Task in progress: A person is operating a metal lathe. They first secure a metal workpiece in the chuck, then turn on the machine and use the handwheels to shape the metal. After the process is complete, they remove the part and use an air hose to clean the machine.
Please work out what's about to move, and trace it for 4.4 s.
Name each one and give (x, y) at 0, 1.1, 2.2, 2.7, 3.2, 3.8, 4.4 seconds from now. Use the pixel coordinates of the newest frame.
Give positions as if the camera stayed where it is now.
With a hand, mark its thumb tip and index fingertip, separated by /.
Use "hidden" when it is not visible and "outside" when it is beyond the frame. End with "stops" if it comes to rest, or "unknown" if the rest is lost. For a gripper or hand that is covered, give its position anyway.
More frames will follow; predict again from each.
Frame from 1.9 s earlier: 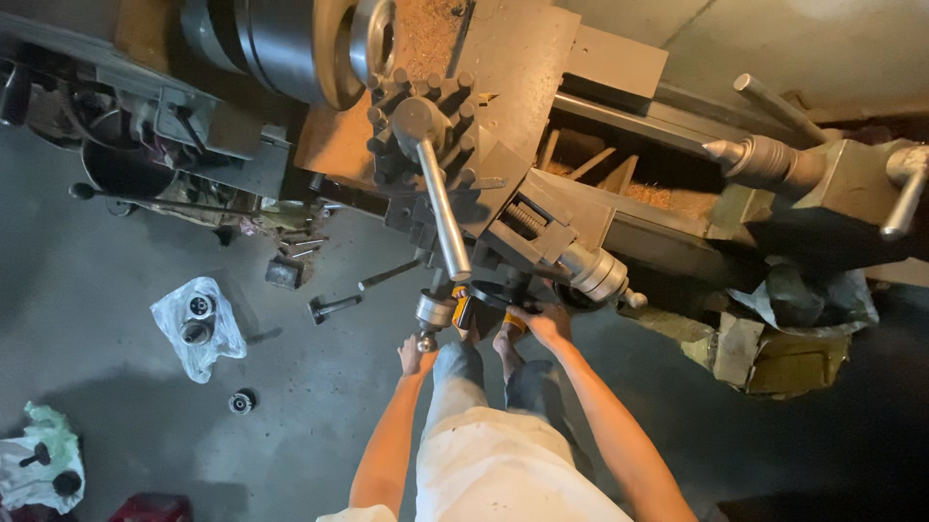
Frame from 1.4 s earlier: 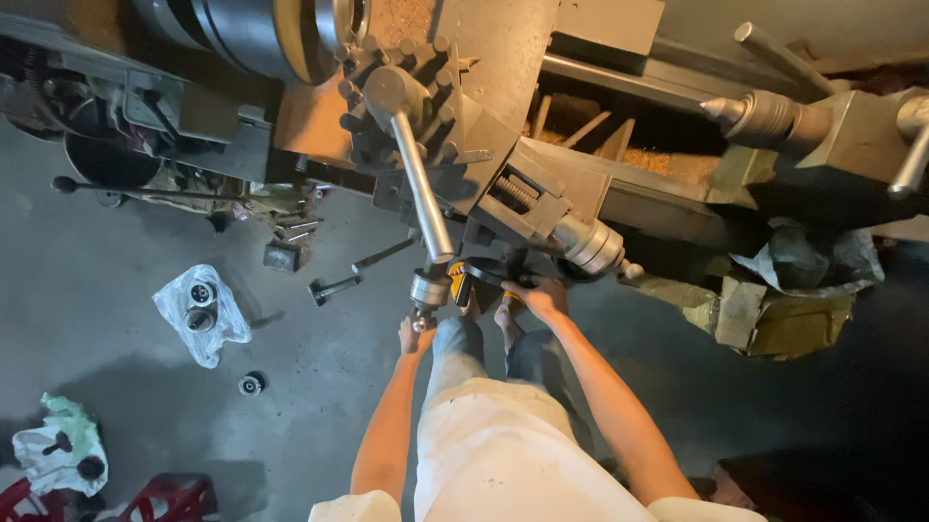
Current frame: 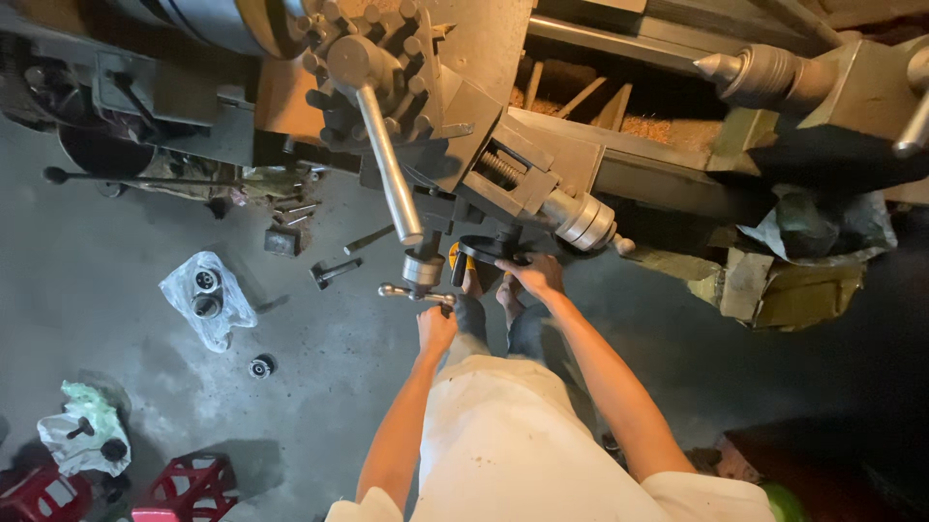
left hand: (452, 314)/(450, 327) (389, 309)/(389, 323) (448, 309)/(448, 321) (401, 295)/(400, 306) (408, 317)/(411, 329) (446, 317)/(445, 330) (403, 298)/(404, 307)

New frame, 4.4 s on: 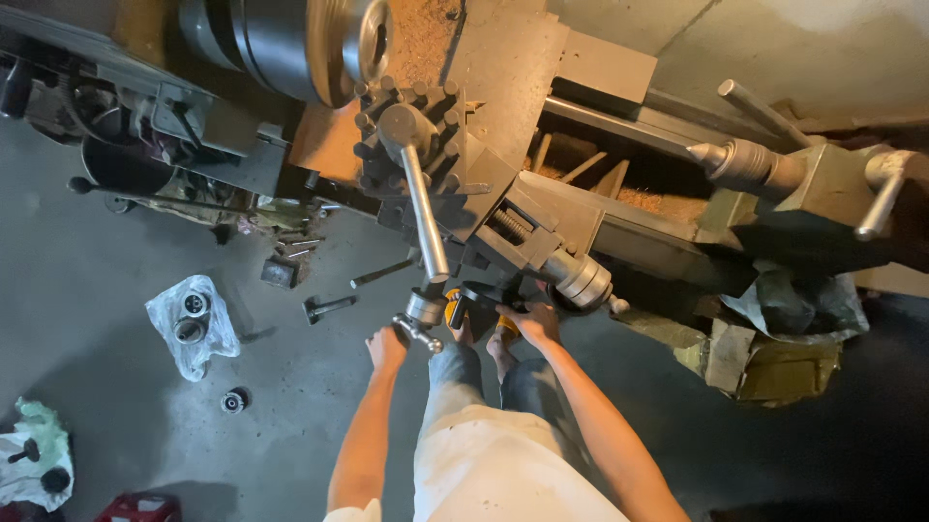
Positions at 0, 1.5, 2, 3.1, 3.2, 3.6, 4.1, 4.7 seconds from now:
left hand: (404, 336)/(403, 346) (395, 339)/(396, 348) (432, 346)/(428, 349) (388, 342)/(390, 353) (389, 340)/(393, 350) (416, 338)/(408, 338) (425, 339)/(418, 331) (446, 338)/(415, 323)
right hand: (494, 312)/(510, 316) (493, 313)/(511, 318) (492, 313)/(508, 315) (493, 316)/(509, 317) (492, 315)/(509, 317) (493, 312)/(510, 313) (491, 311)/(508, 313) (545, 320)/(564, 311)

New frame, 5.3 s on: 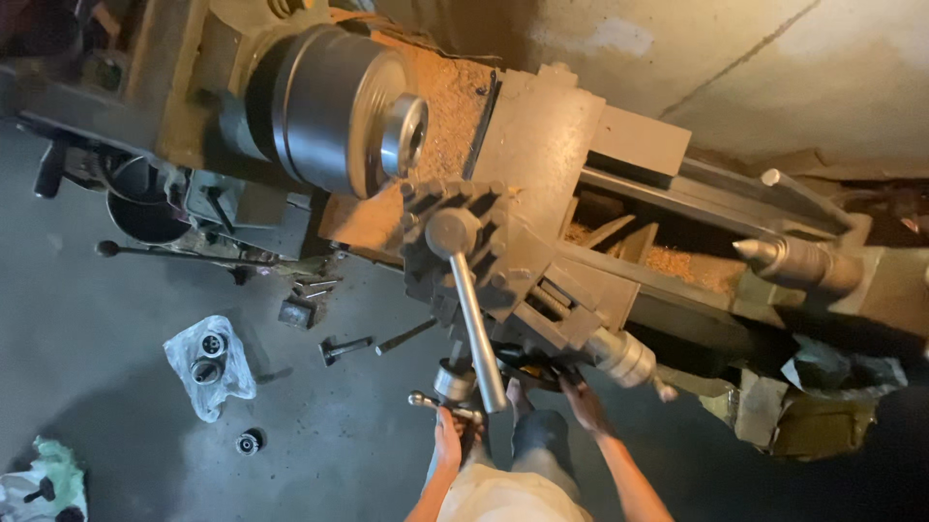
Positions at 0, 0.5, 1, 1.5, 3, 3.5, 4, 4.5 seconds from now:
silver ball crank handle: (446, 407) (446, 409) (443, 408) (445, 406) (500, 433) stops
black carriage handwheel: (531, 364) (532, 371) (529, 366) (532, 371) (531, 371) (549, 379) (565, 383) (575, 385)
left hand: (440, 413)/(465, 421) (436, 406)/(451, 434) (484, 433)/(482, 436) (418, 415)/(418, 429) (315, 468)/(301, 457) (355, 426)/(361, 425) (338, 462)/(345, 477) (364, 425)/(370, 423)
right hand: (563, 383)/(554, 387) (543, 393)/(552, 401) (543, 394)/(548, 396) (537, 395)/(550, 397) (555, 413)/(564, 409) (535, 384)/(529, 399) (536, 407)/(533, 412) (587, 419)/(588, 430)

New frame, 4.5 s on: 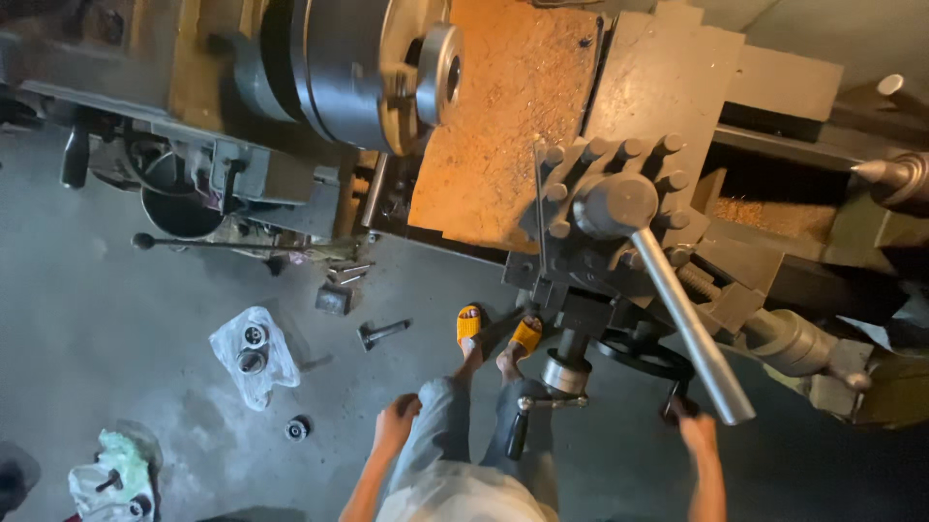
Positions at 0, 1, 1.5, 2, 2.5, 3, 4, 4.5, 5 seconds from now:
black carriage handwheel: (643, 355) (682, 368) stops
ring-shaped metal workpiece: (440, 74) (440, 74) (440, 74) (440, 74) (440, 74) (440, 74) (428, 72) (449, 346) (757, 351)
T-handle chuck key: hidden hidden hidden (298, 49) (391, 54) (316, 82) outside outside outside
left hand: (417, 408)/(422, 406) (403, 212)/(401, 212) (389, 214)/(394, 230) (167, 31)/(153, 55) (325, 6)/outside outside outside (345, 39)/outside (365, 342)/(368, 323)
right hand: (659, 392)/(659, 404) outside/(762, 514) (367, 340)/(378, 331) (381, 308)/(390, 295) (333, 196)/(357, 166) (157, 93)/(158, 142) (387, 49)/(434, 39) (458, 358)/(456, 334) (697, 383)/(808, 355)

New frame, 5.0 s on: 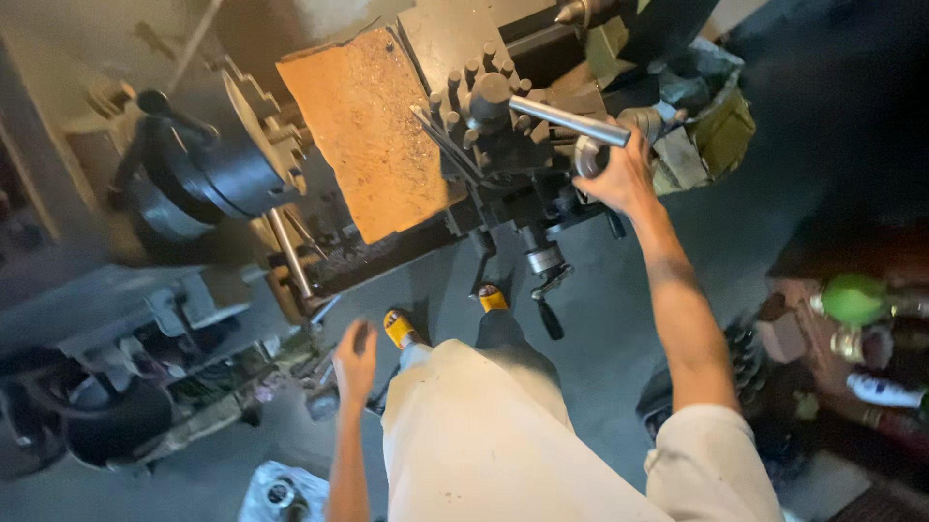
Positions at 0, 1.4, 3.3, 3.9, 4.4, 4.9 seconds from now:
ring-shaped metal workpiece: (591, 154) (575, 125) stops
dark cloth rag: hidden hidden outside (874, 214) (808, 331) (803, 424)
left hand: (373, 338)/(365, 327) (699, 454)/(695, 462) (772, 297)/(761, 300) (835, 238)/(791, 227) (840, 352)/(799, 335) (836, 419)/(823, 419)
right hand: (577, 193)/(609, 132) (776, 233)/(774, 238) outside (919, 144)/(919, 133) (799, 333)/(790, 313) (803, 399)/(765, 394)

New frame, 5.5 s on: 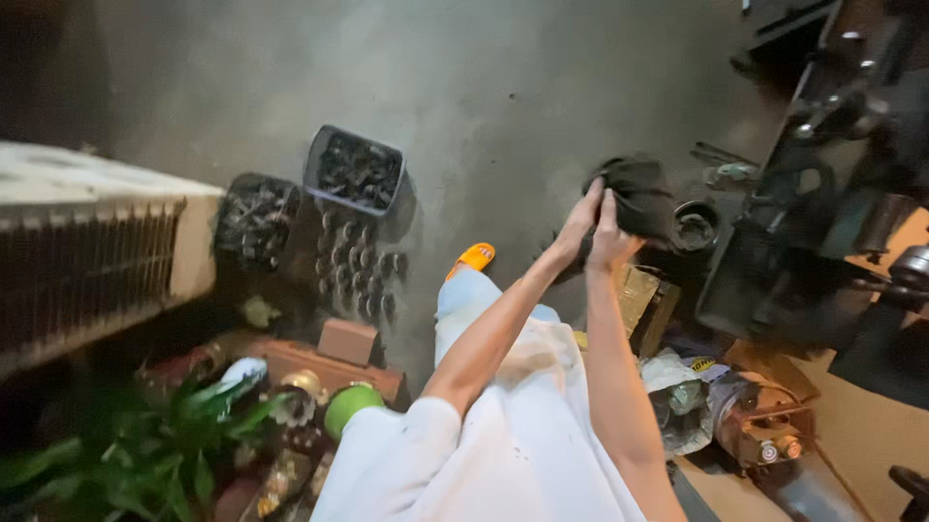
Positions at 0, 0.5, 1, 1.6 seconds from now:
dark cloth rag: (631, 200) (635, 178) (650, 310) (706, 372)
left hand: (611, 175)/(605, 162) (621, 214)/(604, 211) (659, 332)/(660, 304) (726, 372)/(711, 356)
right hand: (608, 192)/(635, 194) (679, 214)/(667, 198) (644, 319)/(661, 313) (594, 387)/(623, 385)

